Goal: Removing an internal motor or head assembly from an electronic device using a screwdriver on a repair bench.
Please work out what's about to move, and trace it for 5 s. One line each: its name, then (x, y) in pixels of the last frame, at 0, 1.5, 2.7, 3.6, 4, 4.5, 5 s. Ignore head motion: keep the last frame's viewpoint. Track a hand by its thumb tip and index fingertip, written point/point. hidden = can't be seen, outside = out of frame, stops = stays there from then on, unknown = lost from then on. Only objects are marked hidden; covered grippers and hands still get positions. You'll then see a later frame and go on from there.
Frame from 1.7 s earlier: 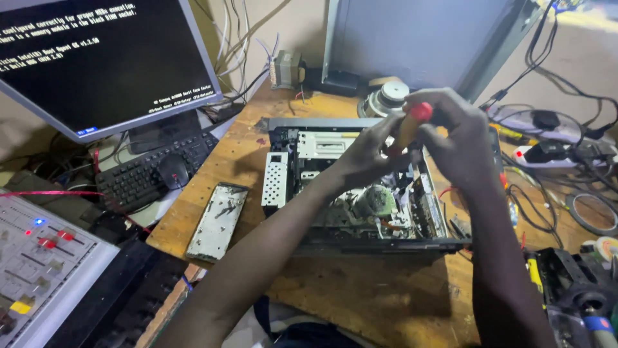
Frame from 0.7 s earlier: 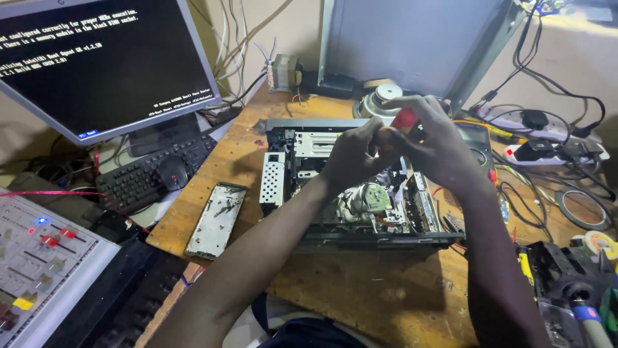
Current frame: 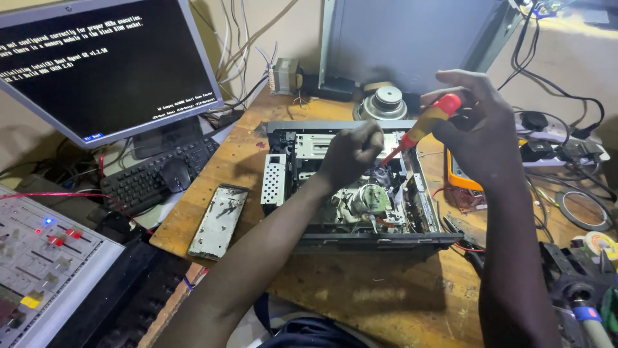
red and yellow screwdriver: (417, 132) (410, 130) (464, 140) (533, 147) (514, 150) (421, 139) (420, 138)
metal video head drum assembly: (370, 201) (370, 201) (374, 203) (372, 177) (377, 166) (375, 151) (378, 152)
left hand: (374, 138)/(377, 150) (237, 197)/(240, 197) (390, 227)/(379, 195) (381, 173)/(381, 168) (361, 139)/(375, 162) (364, 162)/(351, 134) (359, 146)/(378, 128)
right hand: (428, 121)/(435, 79) (419, 99)/(437, 65) (491, 66)/(494, 74) (590, 82)/(560, 97) (536, 68)/(533, 67) (394, 149)/(394, 147) (386, 153)/(382, 124)

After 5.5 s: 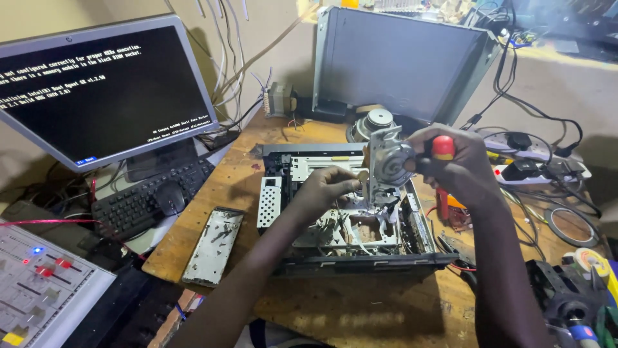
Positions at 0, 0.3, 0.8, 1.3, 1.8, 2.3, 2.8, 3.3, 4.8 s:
red and yellow screwdriver: (442, 164) (444, 165) (446, 167) (468, 160) (467, 161) (465, 162) (459, 170) (454, 158) (449, 171)
metal video head drum assembly: (389, 166) (392, 163) (378, 169) (376, 199) (373, 200) (374, 200) (368, 202) (371, 207) (364, 216)
left hand: (361, 189)/(361, 183) (356, 159)/(346, 140) (356, 148)/(387, 154) (363, 214)/(361, 172) (360, 191)/(373, 166) (351, 179)/(377, 174) (348, 182)/(369, 180) (362, 216)/(376, 203) (348, 195)/(369, 188)
right hand: (410, 163)/(411, 149) (409, 159)/(412, 145) (431, 125)/(423, 118) (548, 114)/(542, 131) (544, 115)/(537, 136) (543, 117)/(539, 132) (547, 127)/(521, 140) (531, 125)/(513, 115) (548, 128)/(516, 158)

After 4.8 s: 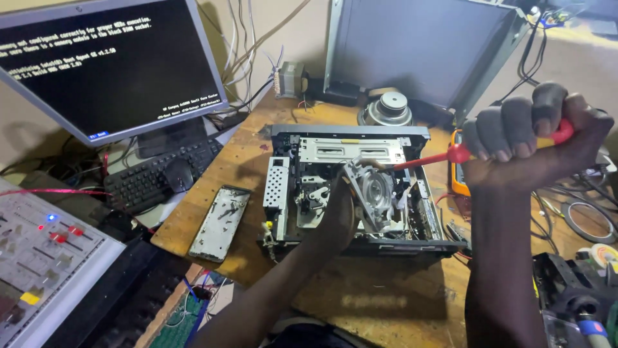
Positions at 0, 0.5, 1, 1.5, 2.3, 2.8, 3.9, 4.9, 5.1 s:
red and yellow screwdriver: (465, 152) (458, 140) (457, 140) (442, 124) (436, 120) (440, 123) (457, 130) (447, 137) (446, 136)
left hand: (357, 175)/(378, 169) (347, 175)/(370, 166) (348, 171)/(371, 171) (336, 170)/(365, 163) (341, 170)/(366, 153) (363, 177)/(362, 182) (354, 172)/(372, 162) (352, 168)/(373, 167) (352, 169)/(374, 167)
right hand: (579, 106)/(540, 138) (552, 91)/(520, 112) (540, 101)/(513, 116) (508, 108)/(507, 69) (477, 80)/(486, 80) (484, 89)/(497, 79) (475, 122)/(542, 67) (509, 98)/(523, 94) (510, 94)/(521, 95)

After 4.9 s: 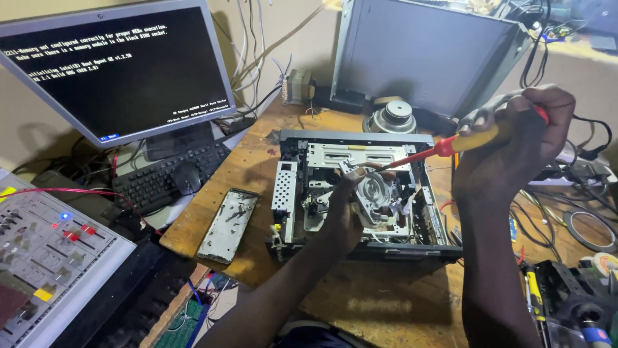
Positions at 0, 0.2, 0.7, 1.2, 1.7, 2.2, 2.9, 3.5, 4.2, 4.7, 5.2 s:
red and yellow screwdriver: (454, 144) (453, 143) (448, 133) (450, 134) (445, 136) (448, 134) (445, 135) (446, 135) (438, 133) (445, 135) (445, 136)
left hand: (361, 172)/(381, 172) (361, 173)/(382, 172) (365, 176)/(378, 171) (365, 176)/(381, 170) (359, 176)/(383, 171) (360, 174)/(388, 172) (365, 173)/(382, 172) (366, 174)/(381, 177) (364, 171)/(383, 176) (370, 172)/(396, 181) (367, 171)/(391, 178)
right hand: (514, 108)/(527, 104) (515, 104)/(525, 106) (483, 105)/(516, 85) (487, 100)/(515, 92) (481, 135)/(505, 96) (488, 132)/(490, 95) (486, 89)/(487, 90) (482, 97)/(482, 73) (457, 120)/(481, 71) (450, 114)/(458, 103) (466, 117)/(476, 105)

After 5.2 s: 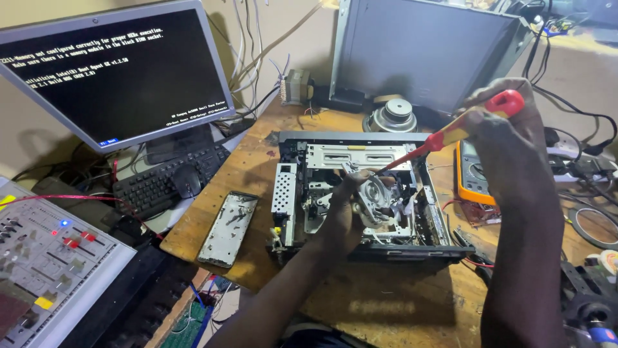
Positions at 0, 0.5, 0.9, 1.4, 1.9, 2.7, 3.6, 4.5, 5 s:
red and yellow screwdriver: (444, 136) (456, 130) (461, 133) (462, 134) (461, 135) (426, 161) (319, 191) (235, 172) (415, 141)
metal video head drum assembly: (374, 197) (372, 195) (371, 195) (371, 196) (374, 198) (374, 197) hidden hidden (357, 193)
left hand: (365, 174)/(390, 179) (362, 173)/(386, 178) (360, 173)/(379, 169) (357, 178)/(385, 169) (361, 178)/(389, 171) (359, 176)/(388, 171) (341, 189)/(351, 185) (354, 161)/(363, 168) (336, 165)/(366, 168)
right hand: (466, 116)/(475, 104) (480, 114)/(519, 85) (484, 115)/(526, 83) (483, 117)/(525, 83) (485, 116)/(522, 86) (403, 169)/(402, 170) (297, 210)/(298, 194) (219, 182)/(222, 174) (474, 62)/(463, 67)

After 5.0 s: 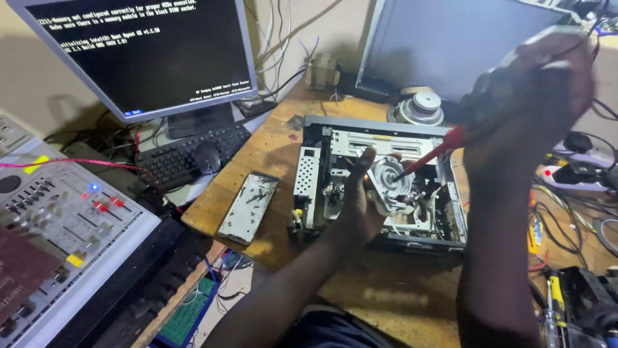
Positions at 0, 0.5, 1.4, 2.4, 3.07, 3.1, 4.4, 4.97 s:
red and yellow screwdriver: (464, 131) (462, 142) (469, 148) (469, 149) (454, 146) (454, 147) (438, 134) (449, 136)
metal video head drum assembly: (389, 181) (387, 179) (388, 178) (387, 177) (377, 178) (377, 178) (371, 177) (377, 175)
left hand: (371, 151)/(400, 157) (375, 152)/(397, 157) (375, 151)/(389, 156) (373, 153)/(396, 154) (360, 173)/(372, 156) (364, 176)/(368, 154) (351, 164)/(357, 152) (364, 171)/(378, 157)
right hand: (544, 52)/(530, 57) (526, 83)/(526, 85) (535, 99)/(534, 93) (540, 99)/(547, 90) (569, 80)/(509, 109) (568, 79)/(503, 108) (521, 80)/(497, 68) (534, 90)/(496, 81)

